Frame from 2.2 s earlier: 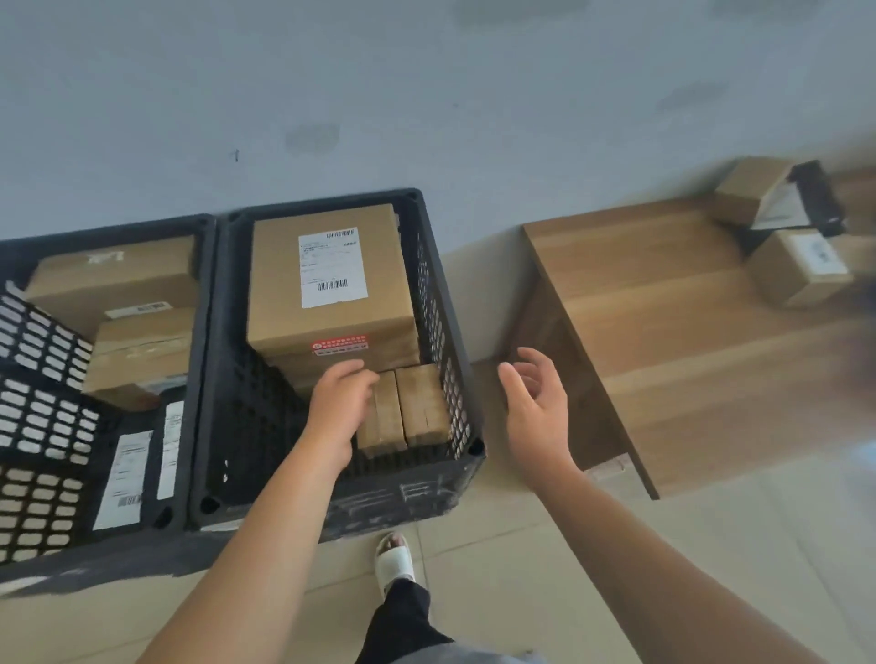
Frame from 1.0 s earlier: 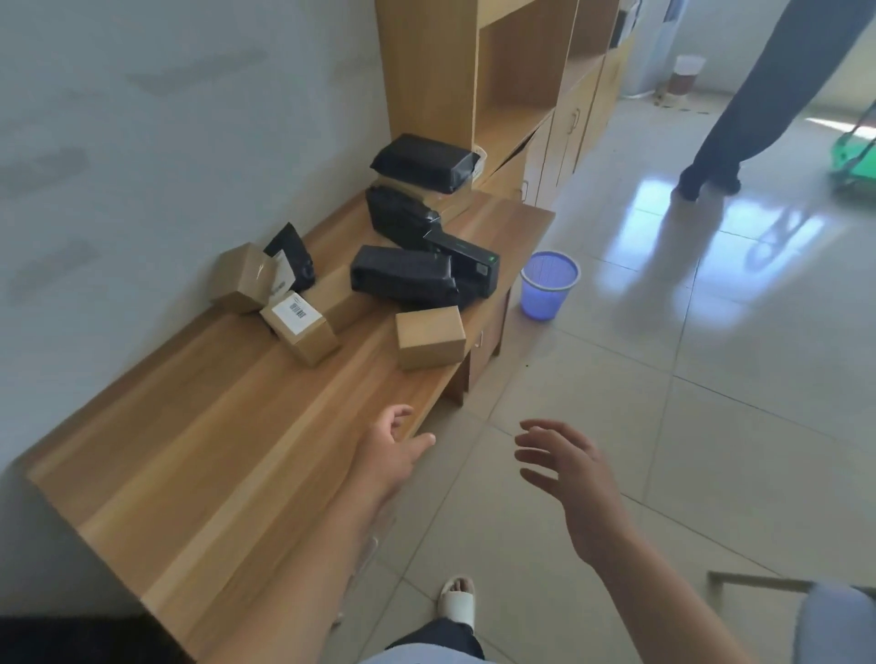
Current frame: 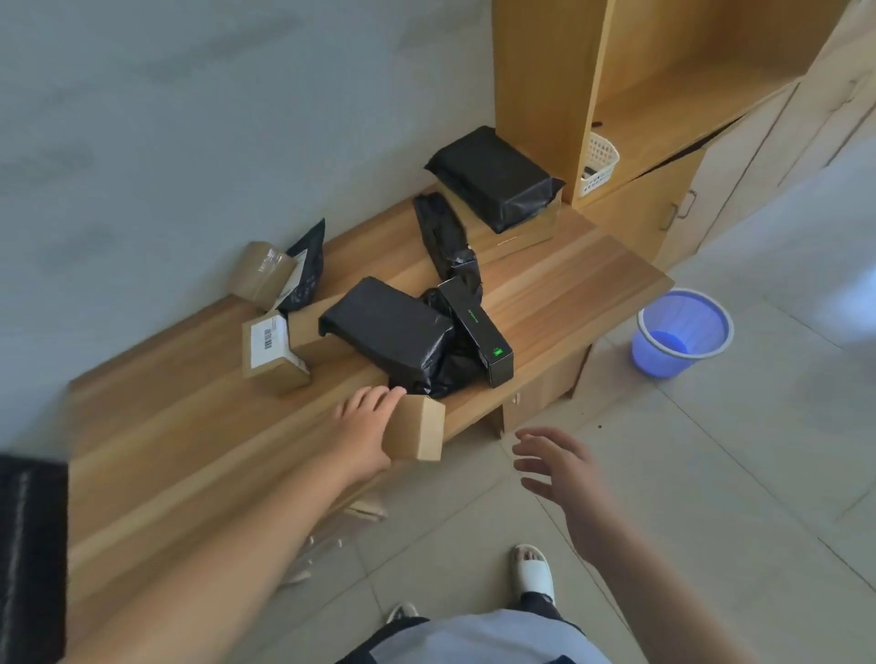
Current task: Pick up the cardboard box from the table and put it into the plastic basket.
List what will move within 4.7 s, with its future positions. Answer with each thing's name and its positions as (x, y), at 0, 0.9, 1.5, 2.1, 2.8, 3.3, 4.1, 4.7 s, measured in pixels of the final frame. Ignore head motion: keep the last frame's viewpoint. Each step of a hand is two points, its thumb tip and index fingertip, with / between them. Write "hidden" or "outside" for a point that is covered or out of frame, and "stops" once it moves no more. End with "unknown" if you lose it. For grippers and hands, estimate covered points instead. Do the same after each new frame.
small cardboard box with shipping label: (409, 427) (273, 502) outside hidden hidden hidden hidden hidden
left hand: (390, 459)/(402, 385) (283, 590)/(256, 489) outside outside unknown
right hand: (523, 445)/(512, 438) (346, 529)/(339, 459) outside/(185, 616) outside unknown

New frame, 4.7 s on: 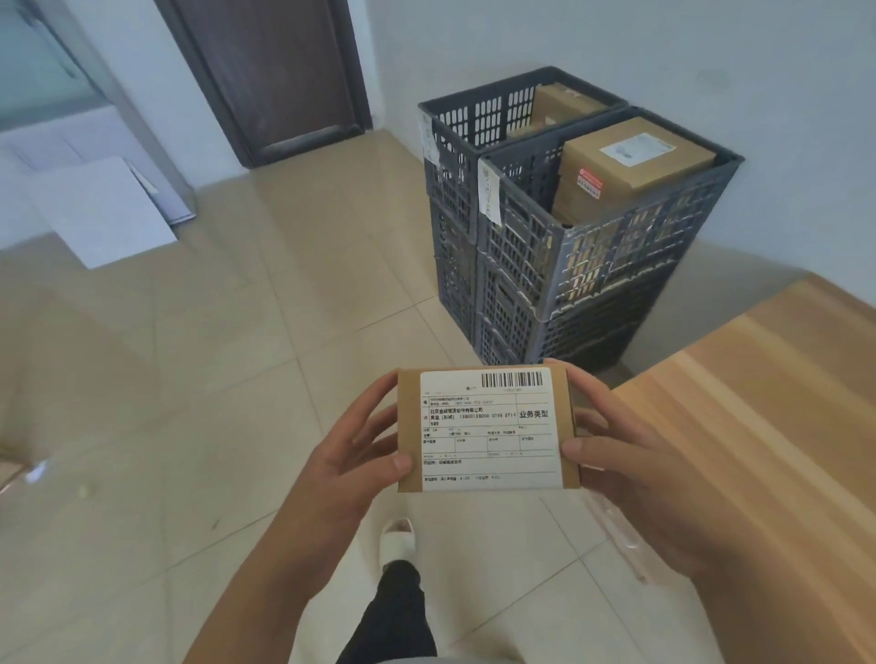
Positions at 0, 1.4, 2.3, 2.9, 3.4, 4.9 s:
small cardboard box with shipping label: (487, 427) (485, 134) (536, 185) (548, 217) (548, 224) (553, 146)
left hand: (416, 474)/(408, 378) (466, 121)/(496, 112) (551, 176)/(544, 185) (549, 226)/(544, 210) (553, 227)/(538, 222) (599, 168)/(607, 170)
right hand: (563, 448)/(537, 369) (523, 124)/(514, 113) (568, 197)/(602, 191) (570, 208)/(602, 205) (571, 205)/(602, 206) (587, 204)/(614, 202)

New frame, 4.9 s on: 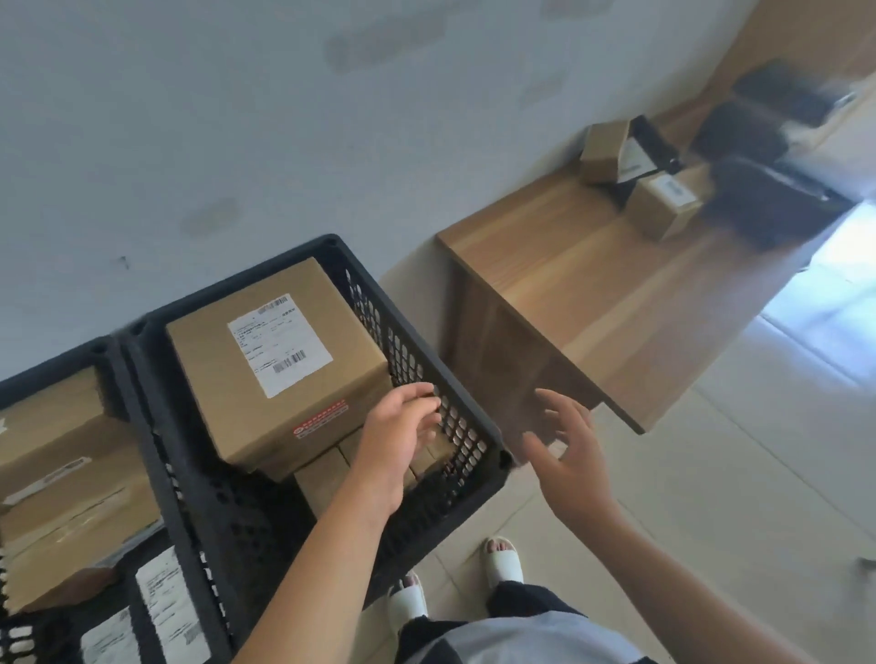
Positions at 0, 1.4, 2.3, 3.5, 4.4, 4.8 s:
small cardboard box with shipping label: (664, 205) (664, 205) (666, 203) outside outside outside
left hand: (429, 403)/(438, 391) (832, 287)/(838, 281) (703, 198)/(652, 196) outside outside outside
right hand: (524, 429)/(531, 391) outside outside outside outside outside

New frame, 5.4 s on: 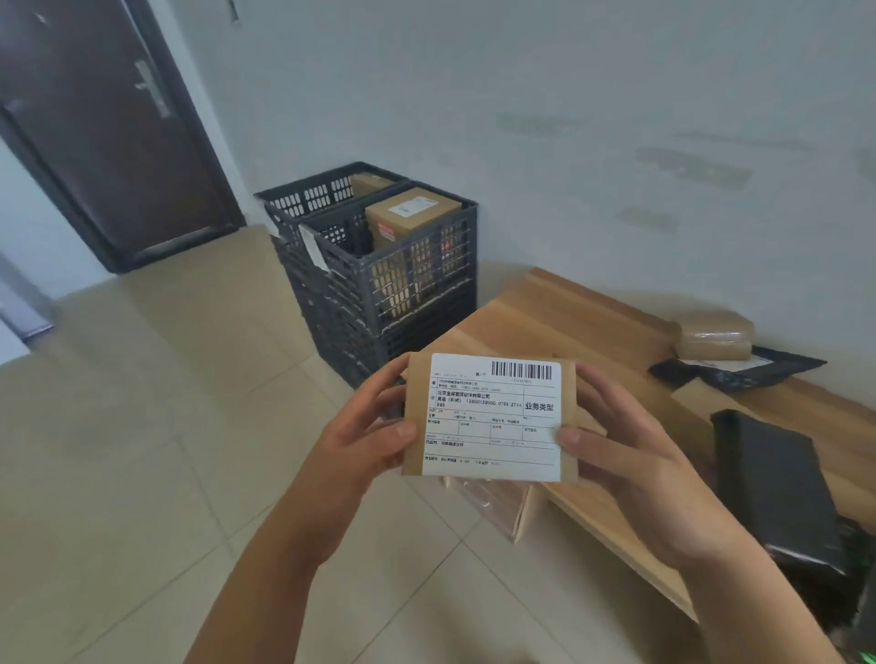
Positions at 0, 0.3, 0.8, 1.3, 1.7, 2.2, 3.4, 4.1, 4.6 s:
small cardboard box with shipping label: (490, 416) (222, 511) (41, 497) (67, 319) (107, 256) (150, 192) (291, 158) (317, 181) (356, 193)
left hand: (417, 431)/(422, 360) (153, 546)/(183, 451) outside/(21, 471) (17, 349)/(26, 319) (80, 282)/(89, 264) (131, 208)/(150, 202) (291, 161)/(296, 164) (318, 182)/(326, 187) (360, 189)/(365, 198)
right hand: (558, 434)/(551, 360) (310, 513)/(328, 424) (138, 485)/(153, 419) (136, 323)/(133, 290) (154, 261)/(152, 238) (183, 201)/(190, 185) (291, 171)/(310, 160) (298, 185)/(319, 182) (328, 201)/(348, 203)

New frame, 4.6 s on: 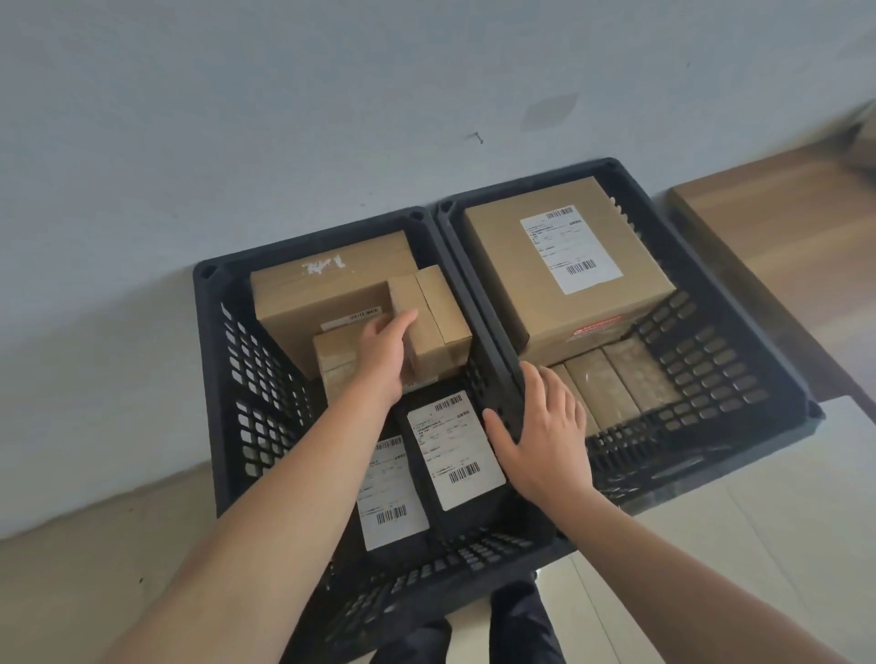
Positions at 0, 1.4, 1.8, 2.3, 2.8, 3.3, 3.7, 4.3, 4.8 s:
left hand: (415, 310)/(400, 315) (396, 393)/(401, 385) (660, 392)/(677, 380) outside outside outside outside outside/(875, 136) outside/(855, 134)
right hand: (489, 405)/(524, 358) (490, 408)/(518, 363) (779, 411)/(804, 365) outside outside outside outside outside outside

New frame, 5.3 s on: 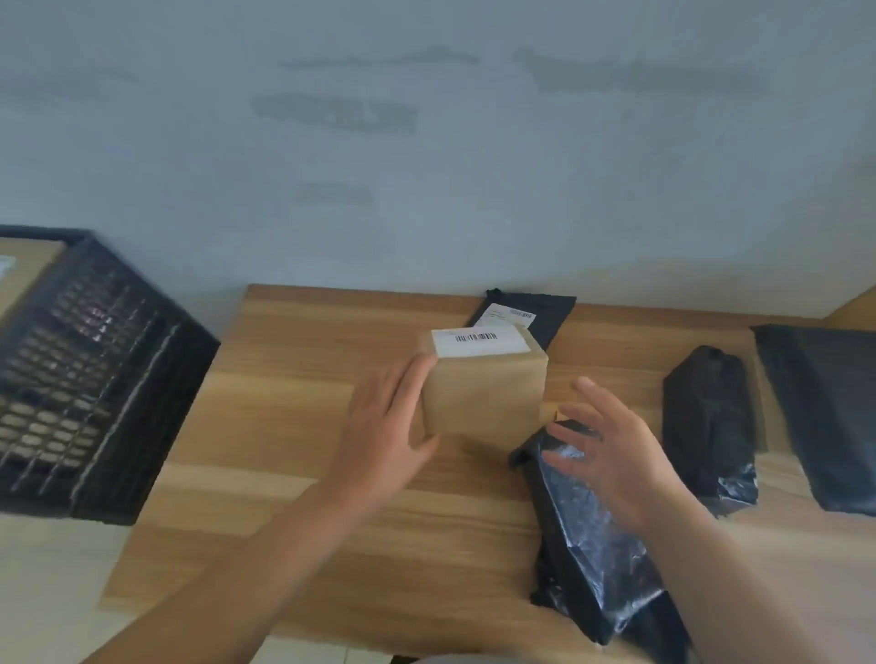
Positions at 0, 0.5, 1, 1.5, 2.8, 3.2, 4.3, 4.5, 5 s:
taped cardboard box with wraparound label: (483, 387) (576, 493) (665, 586) outside outside hidden hidden hidden hidden
left hand: (436, 439)/(429, 356) (495, 547)/(509, 501) (588, 649)/(545, 589) outside/(668, 653) outside unknown
right hand: (571, 387)/(568, 384) (683, 515)/(601, 472) outside/(751, 551) outside outside outside unknown

